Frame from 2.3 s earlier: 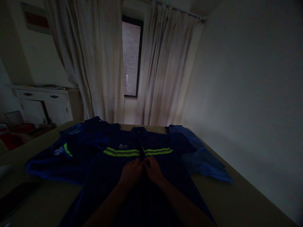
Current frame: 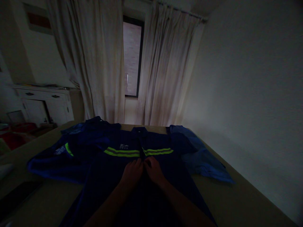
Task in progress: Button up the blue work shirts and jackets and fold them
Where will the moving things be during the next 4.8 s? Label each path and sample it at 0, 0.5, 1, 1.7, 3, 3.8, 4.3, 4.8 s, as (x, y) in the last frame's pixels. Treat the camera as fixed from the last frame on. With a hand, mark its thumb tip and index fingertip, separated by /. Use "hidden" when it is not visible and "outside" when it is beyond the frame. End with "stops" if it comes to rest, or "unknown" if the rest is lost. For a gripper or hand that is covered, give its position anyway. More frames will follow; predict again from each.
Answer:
navy work shirt with reflective stripes: (143, 172) (143, 172) (142, 172) (142, 173) (140, 167) (138, 166) (138, 166) (139, 162)
left hand: (139, 168)/(141, 166) (138, 168)/(142, 165) (140, 165)/(140, 166) (140, 166)/(142, 166) (145, 151)/(143, 144) (130, 133)/(131, 131) (127, 134)/(129, 132) (132, 131)/(130, 131)

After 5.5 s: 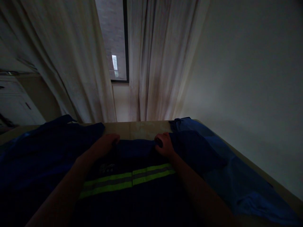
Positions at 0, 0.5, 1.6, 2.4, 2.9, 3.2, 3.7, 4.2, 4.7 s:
navy work shirt with reflective stripes: (134, 192) (134, 192) (137, 194) (132, 201) (131, 214) (136, 205) (135, 207) (135, 204) (137, 202)
left hand: (109, 147)/(115, 146) (131, 144)/(136, 143) (152, 162)/(152, 147) unknown
right hand: (153, 145)/(154, 142) (163, 134)/(159, 139) (173, 135)/(171, 136) (132, 159)/(124, 150) (122, 170)/(118, 158) (130, 179)/(120, 157) (128, 174)/(120, 159) (130, 164)/(121, 164) (123, 176)/(129, 170)

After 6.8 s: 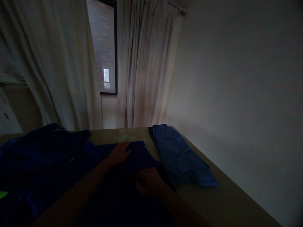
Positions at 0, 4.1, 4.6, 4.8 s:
navy work shirt with reflective stripes: (125, 186) outside outside outside
left hand: (129, 149)/(129, 142) outside (53, 223)/(60, 217) (62, 212)/(67, 208)
right hand: (137, 182)/(141, 183) (166, 226)/(163, 202) (159, 223)/(155, 207) (163, 204)/(163, 200)

